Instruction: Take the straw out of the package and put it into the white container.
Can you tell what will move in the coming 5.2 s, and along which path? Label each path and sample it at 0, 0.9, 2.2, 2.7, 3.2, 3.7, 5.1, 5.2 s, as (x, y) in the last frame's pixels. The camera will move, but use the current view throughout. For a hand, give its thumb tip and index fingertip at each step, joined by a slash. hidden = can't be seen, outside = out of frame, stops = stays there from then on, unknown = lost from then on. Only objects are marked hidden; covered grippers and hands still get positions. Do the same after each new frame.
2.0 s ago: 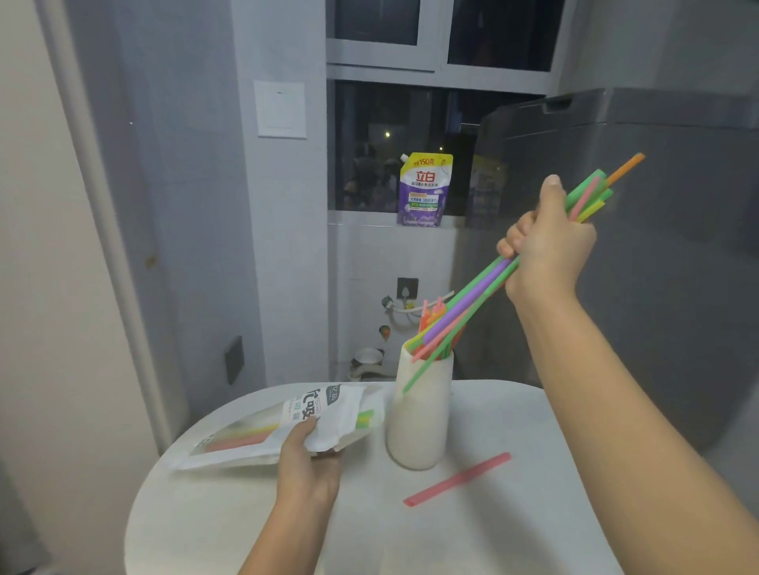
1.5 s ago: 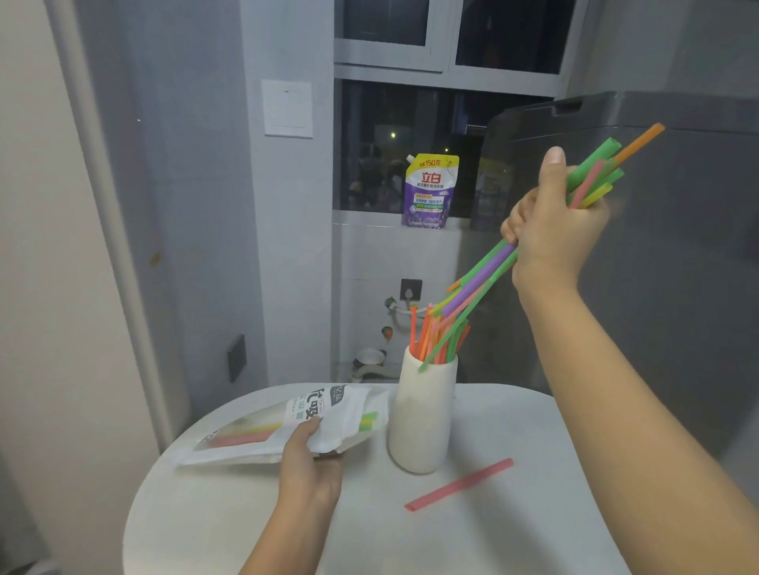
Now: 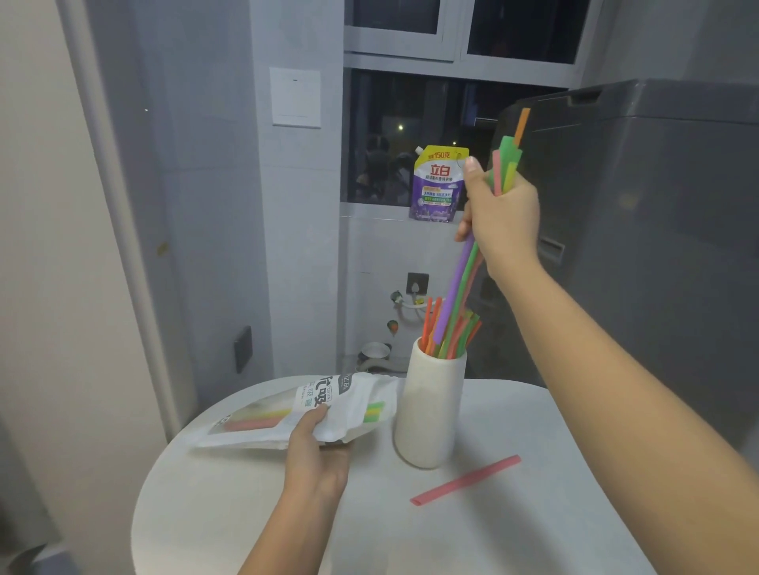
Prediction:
bunch of green, purple and orange straws: (479, 237) (477, 240) (451, 316) (444, 330) hidden hidden hidden hidden
green bendy straw: hidden hidden (462, 255) (427, 301) (375, 365) (375, 366) (504, 237) (515, 226)
right hand: (472, 153)/(469, 180) (466, 178)/(471, 192) (433, 279)/(438, 299) (461, 262)/(444, 272) (410, 315)/(400, 315) (389, 358)/(382, 347) (497, 240)/(491, 237) (506, 227)/(500, 221)

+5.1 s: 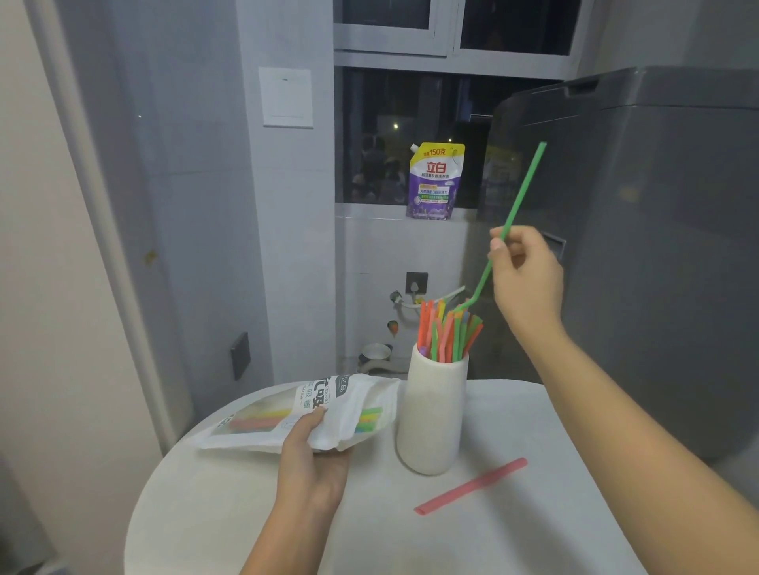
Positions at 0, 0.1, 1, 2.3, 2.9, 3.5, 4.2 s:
thick pink straw: (471, 486) (471, 486) (471, 486) (471, 486) (471, 486) (464, 468) (489, 284)
green bendy straw: (504, 235) (516, 223) (482, 257) hidden hidden hidden hidden
right hand: (497, 238)/(491, 235) (506, 224)/(499, 218) (469, 256)/(474, 259) (459, 296)/(448, 273) (465, 448)/(461, 434) (459, 466)/(455, 462) (487, 277)/(485, 279)

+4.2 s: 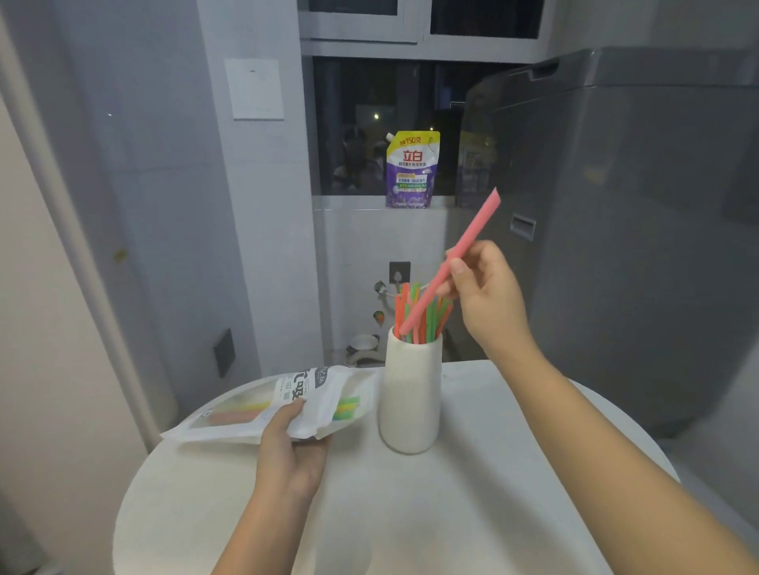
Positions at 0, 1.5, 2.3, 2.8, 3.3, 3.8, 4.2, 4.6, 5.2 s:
white plastic straw package: (275, 407) (289, 400) (259, 376) (268, 348) (256, 400) (266, 403) (274, 405) (287, 408) (301, 409)
thick pink straw: (449, 262) (414, 325) hidden hidden hidden hidden hidden hidden hidden
bunch of yellow, pink and blue straws: hidden hidden (237, 365) (335, 396) (365, 413) (378, 395) (388, 397) (403, 406) (431, 392)
left hand: (310, 399)/(304, 385) (318, 394)/(315, 383) (318, 382)/(312, 360) (335, 380)/(315, 351) (309, 394)/(301, 383) (314, 392)/(308, 380) (324, 399)/(315, 386) (338, 404)/(326, 389) (336, 404)/(329, 386)
right hand: (451, 257)/(447, 258) (420, 294)/(407, 286) (398, 404)/(384, 403) (399, 414)/(395, 433) (398, 400)/(398, 406) (420, 381)/(427, 370) (426, 377)/(422, 368) (419, 380)/(410, 366) (463, 340)/(463, 379)

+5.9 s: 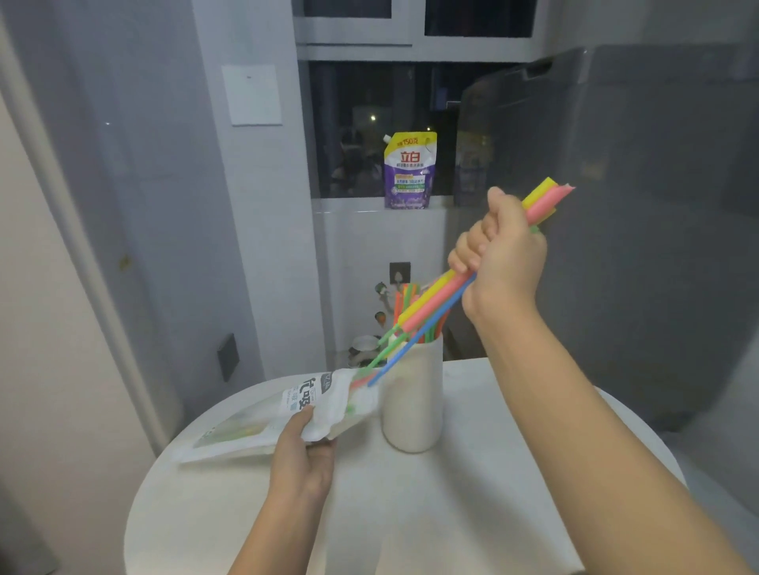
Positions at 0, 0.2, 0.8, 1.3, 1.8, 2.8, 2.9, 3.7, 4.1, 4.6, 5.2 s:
white plastic straw package: (285, 416) (283, 417) (282, 415) (290, 412) (292, 405) stops
bunch of yellow, pink and blue straws: (460, 279) (474, 265) (496, 226) (451, 228) (435, 236) (428, 287) (433, 279) (428, 296) (423, 296) (417, 316) (414, 320)
right hand: (485, 192)/(492, 237) (498, 175)/(506, 218) (516, 130)/(520, 172) (442, 144)/(447, 171) (411, 146)/(426, 183) (415, 230)/(410, 259) (420, 221)/(418, 252) (401, 265)/(425, 272) (392, 272)/(423, 265) (396, 278)/(420, 260) (409, 299)/(403, 275)

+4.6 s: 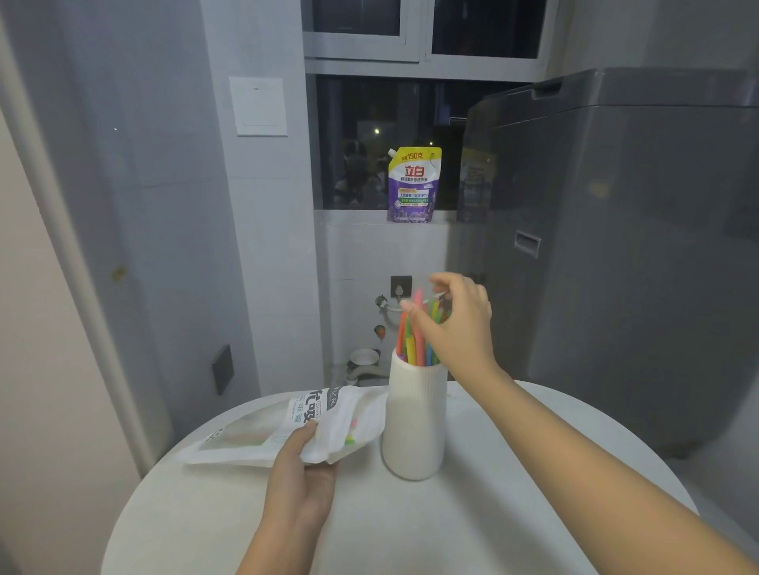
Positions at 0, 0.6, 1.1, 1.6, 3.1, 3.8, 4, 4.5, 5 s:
white plastic straw package: (291, 427) (291, 427) (268, 392) (267, 355) (252, 421) (263, 434) (257, 431) (268, 430) (271, 429)
small bunch of pink, yellow and green straws: hidden hidden (245, 382) (318, 411) (378, 434) (431, 376) (447, 318) (474, 221) (467, 213)
green straw: hidden hidden hidden hidden (378, 438) (418, 388) (431, 341) (463, 250) (459, 247)
left hand: (320, 422)/(320, 409) (322, 422)/(319, 405) (323, 408)/(310, 383) (314, 383)/(308, 362) (294, 422)/(290, 404) (297, 429)/(294, 417) (292, 428)/(290, 412) (296, 427)/(295, 412) (298, 425)/(295, 409)
right hand: (401, 299)/(426, 280) (413, 322)/(407, 295) (410, 438)/(404, 427) (395, 443)/(380, 465) (419, 433)/(410, 422) (457, 342)/(445, 354) (471, 260)/(462, 277) (479, 162)/(478, 171) (459, 164)/(456, 172)

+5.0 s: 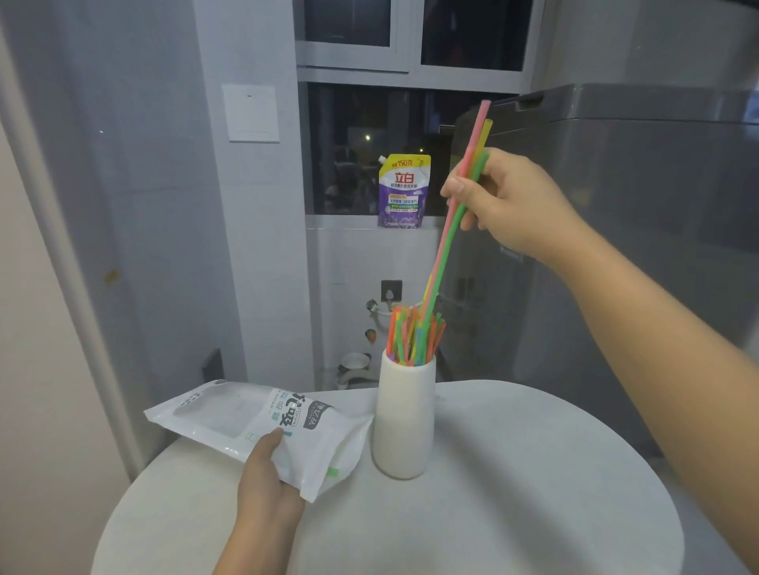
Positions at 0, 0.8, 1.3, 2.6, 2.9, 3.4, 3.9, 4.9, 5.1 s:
white plastic straw package: (263, 429) (270, 426) (271, 424) (280, 421) stops
small bunch of pink, yellow and green straws: (453, 219) (443, 245) (447, 249) (421, 321) (419, 327) hidden hidden hidden hidden
green straw: (446, 251) (445, 270) (444, 274) (437, 354) (438, 353) (453, 320) (491, 239) (426, 336) hidden
left hand: (290, 425)/(287, 410) (298, 424)/(298, 409) (297, 421)/(299, 407) (303, 417)/(306, 403) stops
right hand: (445, 174)/(443, 181) (426, 209)/(427, 212) (432, 205)/(439, 211) (407, 307)/(424, 311) (414, 299)/(416, 306) (456, 239)/(444, 262) (539, 150)/(516, 181) (425, 321)/(419, 313) (430, 327)/(424, 303)

